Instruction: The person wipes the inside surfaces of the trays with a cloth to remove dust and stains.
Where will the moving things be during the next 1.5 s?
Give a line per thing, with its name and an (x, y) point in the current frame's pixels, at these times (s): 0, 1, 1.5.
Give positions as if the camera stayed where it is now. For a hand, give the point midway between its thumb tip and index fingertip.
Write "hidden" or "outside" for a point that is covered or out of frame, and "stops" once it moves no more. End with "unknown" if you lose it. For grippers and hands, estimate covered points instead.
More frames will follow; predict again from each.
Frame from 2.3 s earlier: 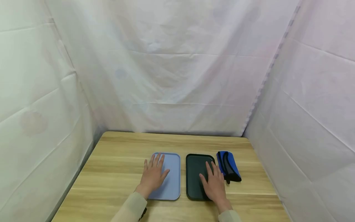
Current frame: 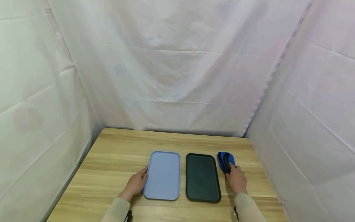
blue cloth with black trim: (226, 163) (227, 162) (219, 162)

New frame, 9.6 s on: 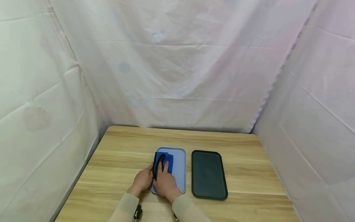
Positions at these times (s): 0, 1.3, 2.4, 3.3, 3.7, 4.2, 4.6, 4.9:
blue cloth with black trim: (163, 165) (163, 169) (166, 171) (170, 171) (172, 171) (175, 171) stops
right hand: (156, 172) (156, 177) (160, 179) (165, 179) (167, 180) (170, 179) (171, 178) (172, 176)

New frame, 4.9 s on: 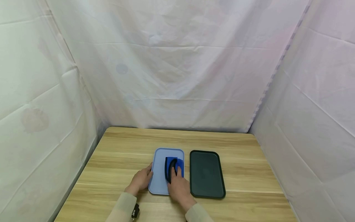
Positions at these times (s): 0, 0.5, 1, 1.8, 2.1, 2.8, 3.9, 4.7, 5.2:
blue cloth with black trim: (174, 170) (175, 167) (175, 164) (175, 160) (174, 160) (171, 159) (165, 159) stops
right hand: (170, 176) (170, 173) (171, 169) (170, 165) (169, 165) (166, 164) (159, 163) stops

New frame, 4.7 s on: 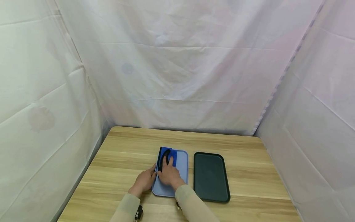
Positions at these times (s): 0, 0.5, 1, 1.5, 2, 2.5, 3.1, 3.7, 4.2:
blue cloth with black trim: (167, 160) (167, 161) (166, 162) (165, 164) (165, 167) (165, 170) (165, 172) stops
right hand: (161, 164) (161, 166) (161, 168) (160, 170) (160, 173) (160, 176) (159, 179) (161, 181) (163, 182)

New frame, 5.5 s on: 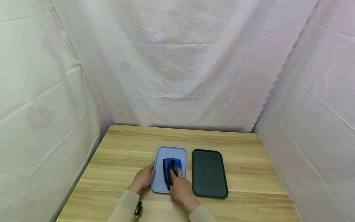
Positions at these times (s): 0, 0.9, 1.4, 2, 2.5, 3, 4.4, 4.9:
blue cloth with black trim: (172, 171) (175, 169) (176, 167) (176, 164) (176, 162) (176, 160) (173, 160) (170, 160)
right hand: (170, 179) (171, 175) (172, 173) (172, 169) (172, 166) (173, 165) (168, 165) (165, 164)

